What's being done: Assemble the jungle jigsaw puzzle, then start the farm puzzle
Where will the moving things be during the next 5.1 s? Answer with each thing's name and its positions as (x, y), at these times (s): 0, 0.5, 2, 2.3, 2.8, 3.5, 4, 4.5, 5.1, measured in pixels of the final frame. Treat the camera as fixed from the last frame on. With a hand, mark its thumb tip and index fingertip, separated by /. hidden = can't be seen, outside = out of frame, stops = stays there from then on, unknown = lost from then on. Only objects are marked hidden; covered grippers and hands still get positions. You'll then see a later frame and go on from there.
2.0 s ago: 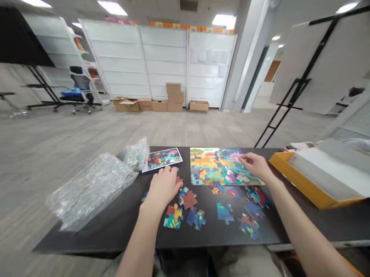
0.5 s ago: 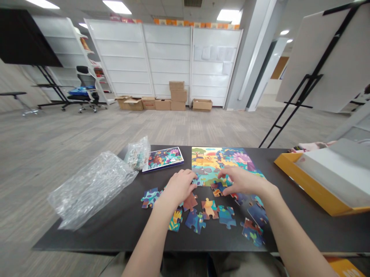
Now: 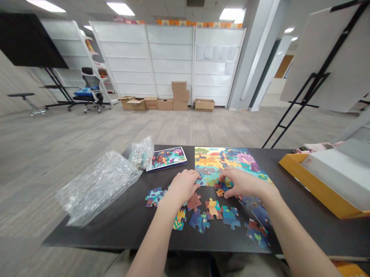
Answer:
blue, brown and orange striped puzzle piece: (222, 187) (222, 190) (209, 172) (209, 172) (211, 171) stops
left hand: (198, 184)/(201, 180) (199, 184)/(200, 180) (205, 177)/(204, 167) (205, 180)/(205, 168) (207, 180)/(207, 169) (206, 180)/(207, 168) (206, 180)/(207, 169) (207, 180)/(208, 171) (209, 181)/(209, 173)
right hand: (227, 195)/(221, 185) (226, 195)/(225, 186) (214, 170)/(213, 169) (214, 169)/(213, 168) (216, 166)/(212, 165) stops

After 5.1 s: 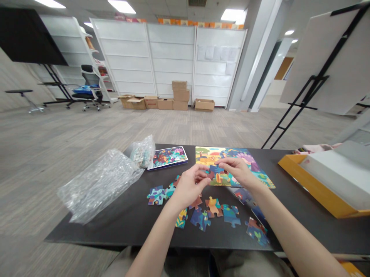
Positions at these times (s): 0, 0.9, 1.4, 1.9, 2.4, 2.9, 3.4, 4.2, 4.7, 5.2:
blue, brown and orange striped puzzle piece: (214, 171) (212, 173) (210, 171) (210, 169) (210, 169) (210, 169) (210, 175) (216, 194) (210, 179) (172, 170)
left hand: (210, 180)/(210, 172) (208, 180)/(210, 172) (204, 175)/(205, 168) (206, 177)/(205, 167) (206, 177)/(205, 167) (207, 180)/(208, 168) (206, 183)/(209, 170) (218, 205)/(216, 194) (195, 173)/(195, 170) (172, 173)/(176, 165)
right hand: (217, 164)/(213, 166) (218, 169)/(214, 169) (217, 170)/(217, 168) (217, 169)/(217, 167) (217, 170)/(218, 167) (216, 171)/(216, 166) (214, 172)/(215, 172) (221, 192)/(220, 191) (216, 177)/(217, 178) (209, 177)/(211, 180)

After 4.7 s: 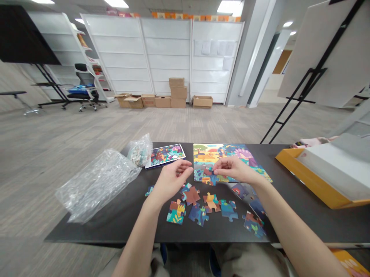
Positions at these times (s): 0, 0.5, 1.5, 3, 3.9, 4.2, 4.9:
blue, brown and orange striped puzzle piece: (207, 175) (168, 167) (134, 214) stops
light blue patterned puzzle piece: (150, 192) (150, 192) (150, 192) (200, 171) (201, 173) (202, 175) (211, 159)
left hand: (192, 170)/(192, 167) (169, 170)/(173, 162) (137, 204)/(138, 199) (202, 178)/(202, 166) (198, 181)/(200, 166) (202, 181)/(203, 167) (190, 180)/(191, 177)
right hand: (213, 173)/(214, 174) (206, 174)/(208, 176) (206, 177)/(210, 180) (206, 170)/(210, 178) (207, 169)/(205, 169) (207, 169)/(206, 166) (213, 157)/(214, 154)

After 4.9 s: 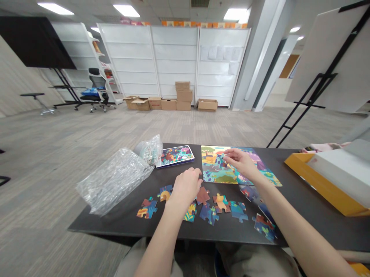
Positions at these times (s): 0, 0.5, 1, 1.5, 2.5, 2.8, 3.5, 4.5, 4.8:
light blue patterned puzzle piece: (223, 159) (217, 159) (216, 161) (216, 164) (210, 169) stops
left hand: (200, 180)/(200, 177) (208, 183)/(208, 178) (206, 182)/(207, 180) (207, 178)/(208, 176) (208, 167)/(208, 165) (210, 173)/(209, 166) (212, 173)/(211, 166) (210, 173)/(205, 169) (211, 175)/(211, 165)
right hand: (223, 158)/(223, 155) (218, 156)/(217, 154) (220, 157)/(217, 156) (219, 159)/(217, 158) (214, 171)/(212, 168) (214, 169)/(215, 168) (215, 165)/(216, 163) (216, 163)/(217, 160) (215, 162)/(219, 162)

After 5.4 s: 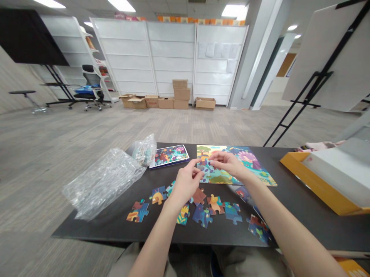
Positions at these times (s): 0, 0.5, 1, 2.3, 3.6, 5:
light blue patterned puzzle piece: (205, 168) (206, 169) (206, 168) (172, 175) stops
dark blue puzzle piece with yellow arch: (158, 195) (158, 195) (158, 195) (158, 195) (161, 195) (201, 175)
left hand: (202, 173)/(203, 161) (201, 173)/(204, 164) (204, 176)/(203, 163) (164, 176)/(167, 173) (162, 188)/(166, 187) (201, 183)/(202, 167)
right hand: (209, 164)/(210, 162) (209, 164)/(210, 164) (210, 163)/(212, 163) (211, 164)/(211, 163) (212, 161)/(212, 163) (205, 173)/(210, 175)

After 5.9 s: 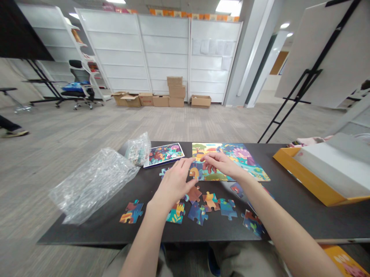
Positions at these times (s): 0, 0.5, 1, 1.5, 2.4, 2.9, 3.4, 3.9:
dark blue puzzle piece with yellow arch: (196, 172) (198, 173) (197, 173) (175, 173) (161, 181) (153, 186) stops
teal and blue puzzle piece: (227, 209) (227, 209) (227, 209) (227, 209) (227, 209) (231, 209) (229, 205) (230, 193)
left hand: (194, 178)/(196, 160) (199, 180)/(198, 163) (198, 182)/(198, 168) (179, 176)/(176, 166) (178, 190)/(185, 180) (236, 223)/(236, 201) (233, 220)/(233, 200) (235, 200)/(238, 193)
right hand: (203, 157)/(202, 163) (202, 163)/(201, 165) (201, 168)/(201, 166) (209, 160)/(207, 158) (215, 155)/(213, 154) (233, 145)/(229, 144) (230, 146)/(227, 146) (236, 139)/(233, 140)

